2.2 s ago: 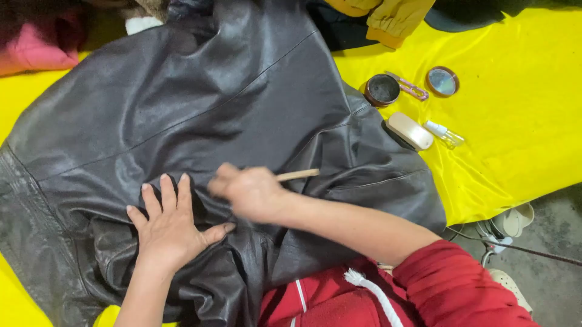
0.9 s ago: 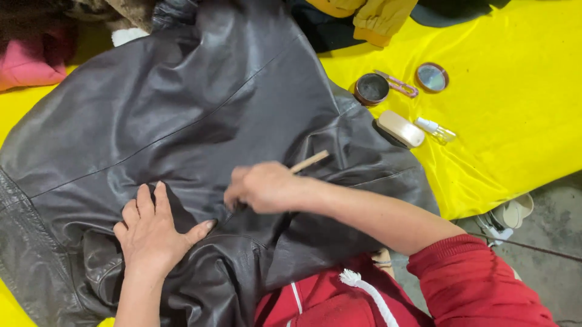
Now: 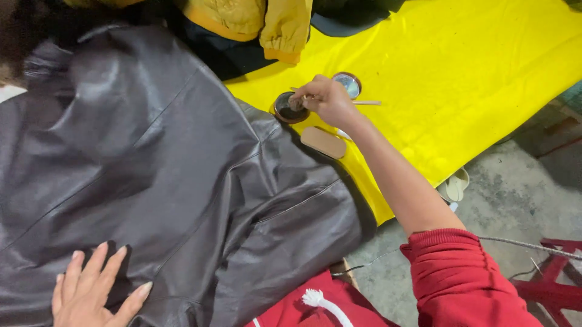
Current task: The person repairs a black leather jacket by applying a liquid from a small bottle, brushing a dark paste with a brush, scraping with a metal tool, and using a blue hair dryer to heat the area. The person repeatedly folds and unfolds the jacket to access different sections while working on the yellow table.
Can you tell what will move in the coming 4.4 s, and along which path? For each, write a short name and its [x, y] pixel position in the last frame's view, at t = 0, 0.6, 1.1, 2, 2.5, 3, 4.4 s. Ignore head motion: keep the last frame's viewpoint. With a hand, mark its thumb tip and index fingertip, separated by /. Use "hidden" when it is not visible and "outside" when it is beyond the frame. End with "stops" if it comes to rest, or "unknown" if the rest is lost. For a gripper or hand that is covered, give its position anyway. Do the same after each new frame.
small clear spray bottle with white top: [344, 134] [344, 134] [355, 131] [129, 267] [159, 167] [130, 180] [201, 177]
left hand: [148, 288]/[122, 249] [163, 287]/[121, 243] unknown
right hand: [305, 100]/[294, 98] [324, 74]/[330, 79] [352, 138]/[349, 126] [141, 260]/[102, 254] [180, 177]/[152, 160] [147, 197]/[119, 180] [197, 172]/[196, 152]

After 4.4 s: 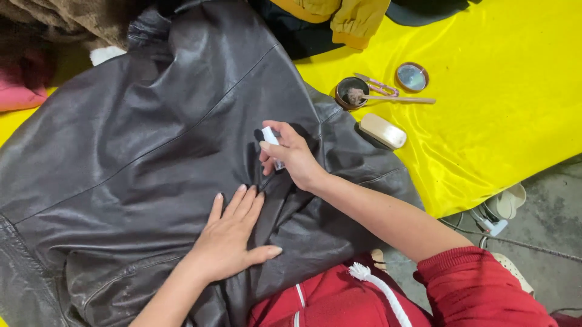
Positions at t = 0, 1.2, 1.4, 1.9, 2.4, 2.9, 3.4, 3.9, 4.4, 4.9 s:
small clear spray bottle with white top: [273, 147] [426, 90] [422, 111] [376, 130] stops
oval wooden shoe brush: [382, 132] [382, 132] [382, 132] [380, 128] [249, 199] [237, 198] [264, 181] [294, 148] [227, 205] [401, 103]
left hand: [274, 249]/[258, 197] [264, 243]/[254, 189] [242, 214]/[220, 174] [281, 287]/[290, 240] [218, 270]/[182, 208] [219, 270]/[179, 208] [219, 269]/[178, 208] [220, 268]/[177, 208] [219, 268]/[176, 208] [223, 259]/[200, 205]
right hand: [262, 144]/[261, 126] [401, 101]/[409, 88] [398, 119]/[403, 108] [380, 140]/[379, 127] [262, 203]/[243, 203] [246, 211]/[235, 204] [279, 188]/[260, 183] [295, 160]/[279, 153] [237, 214]/[229, 204] [392, 116]/[391, 99]

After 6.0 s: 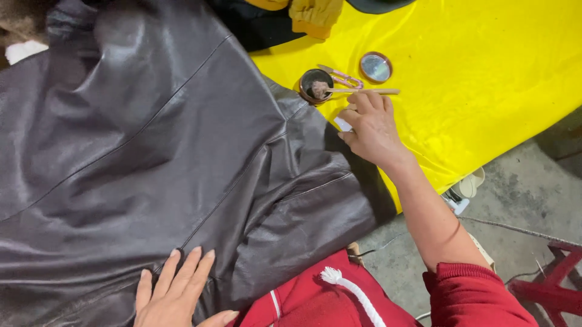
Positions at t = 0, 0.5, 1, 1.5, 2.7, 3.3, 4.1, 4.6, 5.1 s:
small clear spray bottle with white top: [346, 126] [349, 129] [421, 79] [347, 121] [240, 155] [223, 159] [334, 126] stops
pink metal thread snips: [341, 77] [341, 77] [341, 77] [341, 77] [341, 77] [341, 77] [341, 77] [346, 75] [362, 45]
left hand: [237, 315]/[210, 253] [234, 306]/[218, 256] [235, 303]/[219, 257] [237, 299]/[219, 256] [241, 298]/[192, 239] [186, 258]/[144, 223] [209, 298]/[211, 248] [187, 323]/[187, 277] [106, 310]/[69, 304]
right hand: [343, 134]/[341, 119] [348, 138]/[349, 126] [422, 76]/[418, 70] [340, 122]/[348, 120] [233, 157]/[225, 147] [217, 177]/[201, 157] [364, 112]/[367, 101] [347, 83]/[351, 79] [363, 47]/[365, 49]

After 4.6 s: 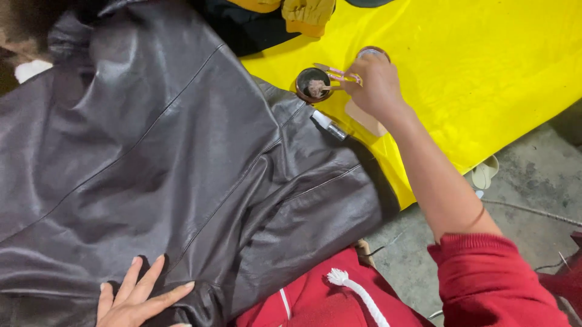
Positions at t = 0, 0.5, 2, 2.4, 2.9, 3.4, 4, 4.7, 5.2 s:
pink metal thread snips: [341, 74] [356, 44] [224, 207] [145, 240] [169, 227] [216, 224] [208, 227] [279, 103] [374, 77]
left hand: outside/[193, 283] [113, 318]/[79, 313] [172, 304]/[176, 272] [156, 299]/[107, 277] [169, 301]/[113, 275] [229, 298]/[205, 264] [227, 299]/[205, 266] [220, 293]/[208, 267] unknown
right hand: [342, 83]/[347, 79] [358, 45]/[360, 47] [215, 214]/[204, 202] [131, 247]/[126, 260] [163, 224]/[158, 233] [208, 241]/[189, 232] [202, 239]/[204, 220] [269, 125]/[270, 103] [365, 80]/[366, 69]

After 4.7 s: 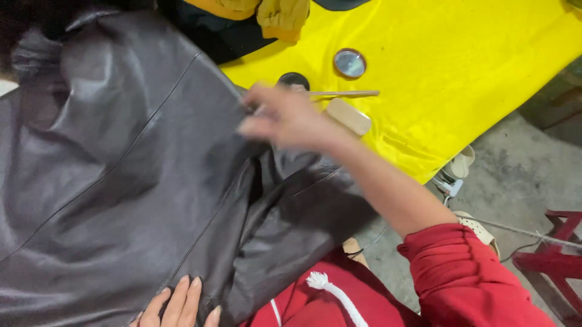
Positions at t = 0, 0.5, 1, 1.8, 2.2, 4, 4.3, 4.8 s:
black leather jacket: [150, 182] [150, 182] [150, 182] [150, 182] [150, 182] [150, 182] [145, 221] [107, 206]
long wooden applicator brush: [332, 94] [332, 94] [327, 95] [229, 231] [203, 238] [328, 109] stops
pink metal thread snips: [256, 109] [351, 76] [344, 100] stops
right hand: [247, 132]/[246, 109] [340, 80]/[340, 70] [315, 99]/[314, 95] [220, 250]/[178, 257] [193, 254]/[157, 267] [243, 179]/[242, 161] [238, 185]/[228, 185] [144, 48]/[164, 40]

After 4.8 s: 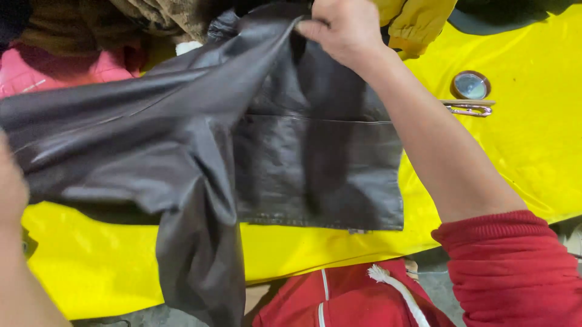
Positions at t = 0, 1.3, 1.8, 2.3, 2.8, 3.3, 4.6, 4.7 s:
black leather jacket: [227, 145] [253, 143] [214, 139] [234, 161] [253, 154] [252, 154] [267, 152] [266, 152]
right hand: [304, 29]/[320, 25] [318, 40]/[300, 91] [316, 22]/[291, 24] [168, 93]/[126, 55] [278, 197]/[260, 189] [300, 161]/[282, 158] [317, 226]/[302, 199] [309, 229]/[293, 190]

